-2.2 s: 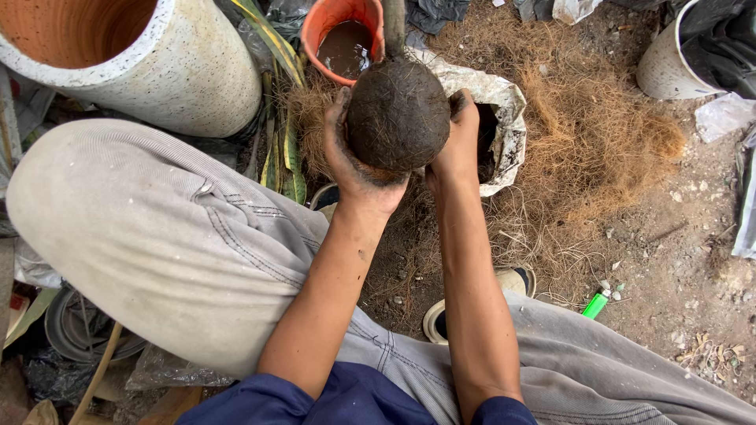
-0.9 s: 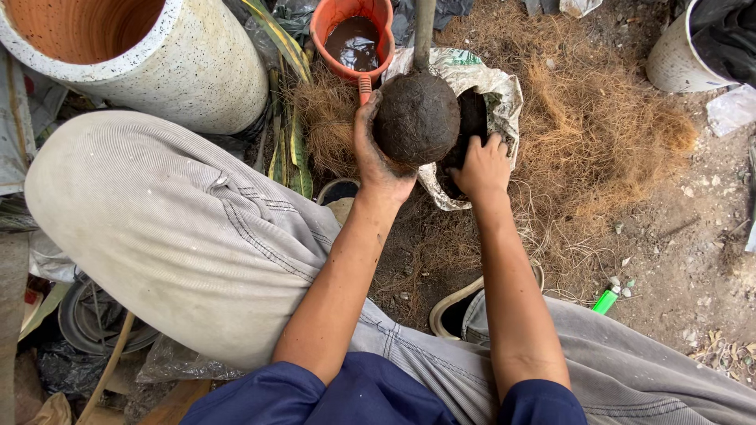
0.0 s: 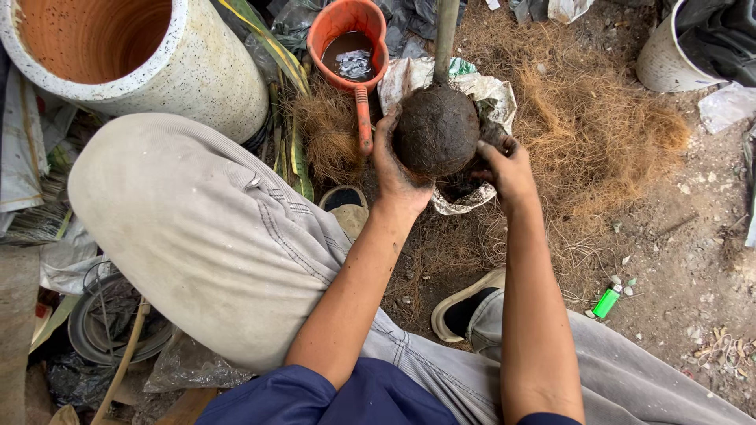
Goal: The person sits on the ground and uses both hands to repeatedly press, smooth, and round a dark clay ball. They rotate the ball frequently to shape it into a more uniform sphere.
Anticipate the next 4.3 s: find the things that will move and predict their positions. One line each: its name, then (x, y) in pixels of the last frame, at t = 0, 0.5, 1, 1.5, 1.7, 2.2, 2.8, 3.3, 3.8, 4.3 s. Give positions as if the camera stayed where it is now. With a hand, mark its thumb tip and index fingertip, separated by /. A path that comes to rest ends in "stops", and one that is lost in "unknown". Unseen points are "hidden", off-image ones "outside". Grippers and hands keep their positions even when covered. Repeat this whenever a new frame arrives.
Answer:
dark clay ball with snake plant leaf: (436, 131) (440, 144) (453, 144) (458, 147) (457, 150) (496, 166) (506, 166) (512, 158) (515, 154) (525, 159)
handful of dark wet soil: (493, 148) (527, 165) (493, 154) (503, 153) (499, 160) (508, 188) hidden hidden hidden hidden
left hand: (391, 115)/(419, 99) (399, 116)/(428, 102) (415, 123)/(439, 106) (421, 120)/(441, 105) (424, 121)/(443, 109) (478, 132)/(489, 117) (495, 147)/(494, 119) (516, 173)/(499, 113) (518, 183)/(499, 106) (534, 193)/(501, 104)
right hand: (479, 144)/(483, 144) (536, 160)/(537, 155) (489, 153)/(509, 130) (518, 149)/(517, 144) (512, 155)/(507, 150) (522, 171)/(514, 141) (530, 161)/(528, 140) (577, 159)/(529, 135) (587, 174)/(545, 131) (597, 164)/(538, 129)

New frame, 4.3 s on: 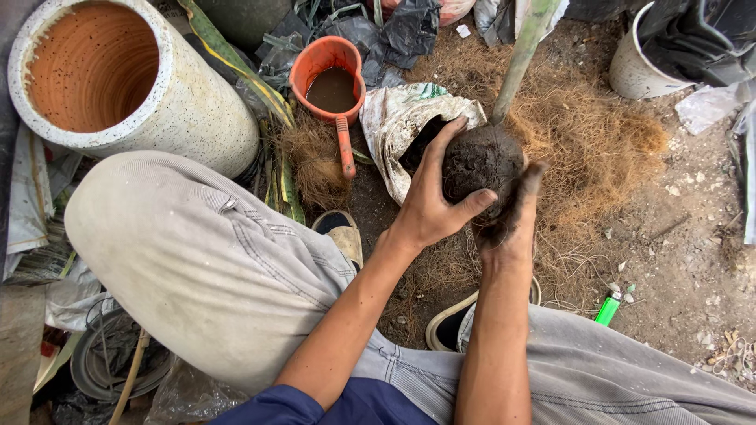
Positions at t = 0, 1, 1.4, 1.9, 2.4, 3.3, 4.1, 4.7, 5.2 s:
dark clay ball with snake plant leaf: (482, 169) (487, 194) (476, 195) (472, 193) (462, 194) (448, 194) (436, 197) (445, 188) (464, 203)
left hand: (489, 200)/(455, 120) (454, 186)/(454, 129) (485, 195)/(482, 158) (456, 185)/(459, 148) (458, 186)/(455, 158) (442, 191)/(435, 162) (443, 198)/(431, 160) (461, 203)/(441, 160) (463, 201)/(450, 162)
right hand: (543, 169)/(496, 141) (548, 172)/(499, 153) (521, 172)/(494, 161) (522, 168)/(491, 157) (503, 171)/(479, 162) (507, 169)/(463, 159) (477, 172)/(452, 151) (480, 164)/(457, 158) (517, 175)/(488, 168)

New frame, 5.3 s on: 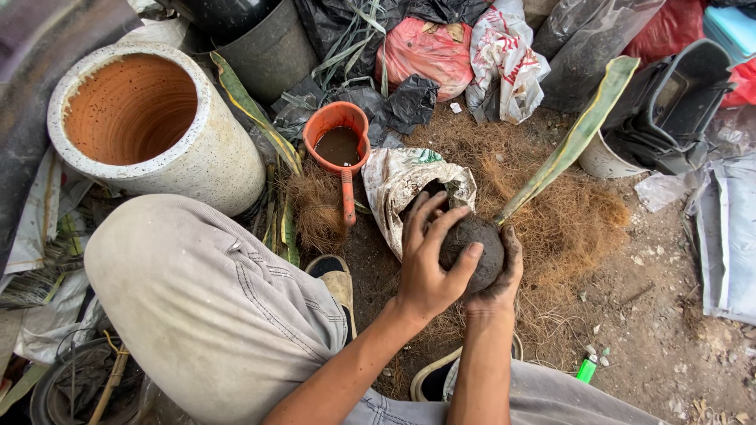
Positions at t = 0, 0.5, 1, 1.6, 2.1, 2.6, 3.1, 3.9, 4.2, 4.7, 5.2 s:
dark clay ball with snake plant leaf: (471, 253) (451, 240) (452, 234) (465, 237) (464, 228) (463, 227) (475, 233) (462, 238) (460, 241) (480, 247) (474, 240)
left hand: (477, 248)/(460, 214) (429, 219)/(441, 203) (464, 246)/(441, 204) (465, 255)/(455, 199) (452, 242)/(444, 191) (454, 249)/(440, 191) (450, 252)/(456, 198) (453, 224)/(455, 200) (466, 243)/(455, 204) (433, 242)/(436, 189) (475, 251)/(465, 200)
right hand: (512, 232)/(488, 223) (493, 226)/(471, 217) (487, 224)/(469, 207) (504, 222)/(481, 209) (485, 233)/(487, 202) (512, 224)/(487, 203) (519, 224)/(498, 206) (478, 231)/(490, 207) (509, 220)/(489, 207) (534, 231)/(489, 210) (522, 228)/(490, 215)

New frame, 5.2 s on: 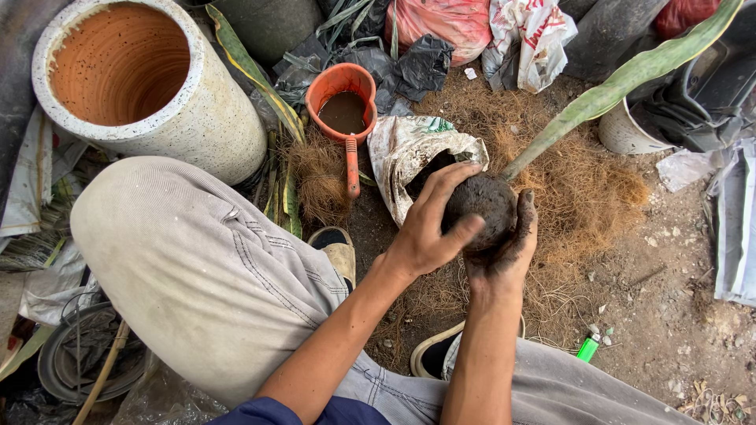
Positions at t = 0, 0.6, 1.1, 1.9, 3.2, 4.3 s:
dark clay ball with snake plant leaf: (480, 214) (468, 204) (475, 210) (468, 212) (468, 224) (467, 201)
left hand: (480, 224)/(471, 170) (463, 201)/(455, 159) (481, 231)/(460, 165) (495, 234)/(483, 187) (482, 209)/(486, 185) (468, 203)/(463, 156)
right hand: (531, 202)/(497, 187) (500, 198)/(483, 179) (501, 193)/(488, 186) (530, 184)/(489, 179) (510, 190)/(486, 182) (497, 191)/(494, 169)

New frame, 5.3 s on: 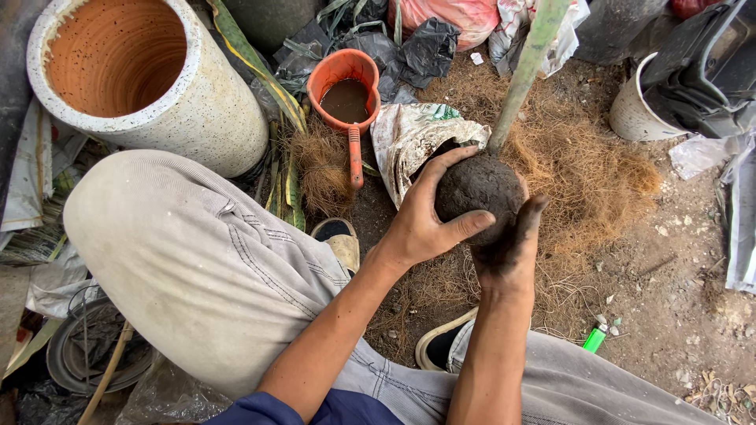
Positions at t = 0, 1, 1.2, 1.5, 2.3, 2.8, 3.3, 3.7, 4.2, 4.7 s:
dark clay ball with snake plant leaf: (478, 199) (453, 194) (465, 207) (486, 215) (484, 222) (476, 217) (478, 213) (475, 212) (463, 213) (469, 216)
left hand: (487, 222)/(470, 150) (463, 201)/(451, 153) (458, 209)/(479, 163) (406, 179)/(434, 143) (457, 204)/(485, 181) (484, 198)/(494, 169) (494, 210)/(496, 171) (483, 203)/(483, 167) (478, 202)/(482, 173) (465, 190)/(468, 158)
right hand: (543, 201)/(507, 170) (514, 196)/(474, 169) (542, 187)/(482, 181) (542, 199)/(504, 182) (563, 202)/(503, 171) (521, 192)/(491, 178) (523, 187)/(501, 173) (519, 185)/(494, 175) (512, 178)/(479, 173) (516, 192)/(488, 179)

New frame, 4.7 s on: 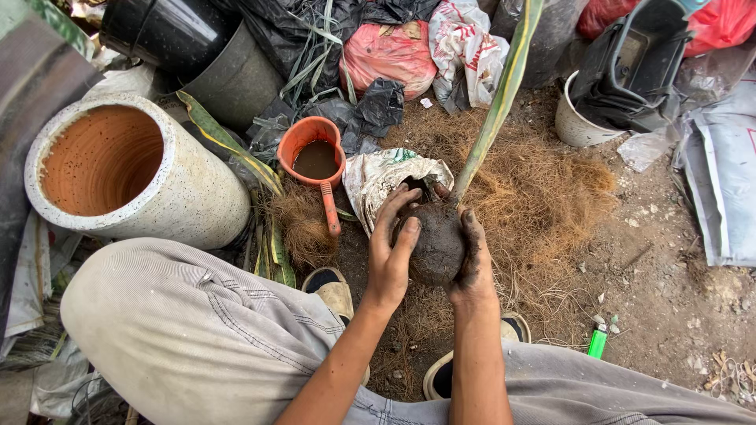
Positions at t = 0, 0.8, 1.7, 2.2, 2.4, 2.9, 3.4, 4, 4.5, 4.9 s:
dark clay ball with snake plant leaf: (432, 243) (429, 251) (428, 244) (425, 242) (432, 236) (432, 239) (426, 237) (430, 225) stops
left hand: (416, 222)/(418, 193) (436, 245)/(434, 218) (432, 239)/(425, 213) (404, 222)/(401, 203) (447, 247)/(421, 207) (441, 246)/(418, 209) (402, 218)/(407, 204) (411, 230)/(411, 195) (415, 241)/(406, 194) (403, 234)/(403, 198)
right hand: (471, 214)/(447, 206) (453, 221)/(443, 205) (476, 218)/(438, 210) (460, 217)/(442, 200) (467, 214)/(449, 203) (449, 217)/(447, 202) (457, 226)/(442, 200) (454, 219)/(459, 197) (434, 232)/(450, 198) (442, 226)/(448, 195)

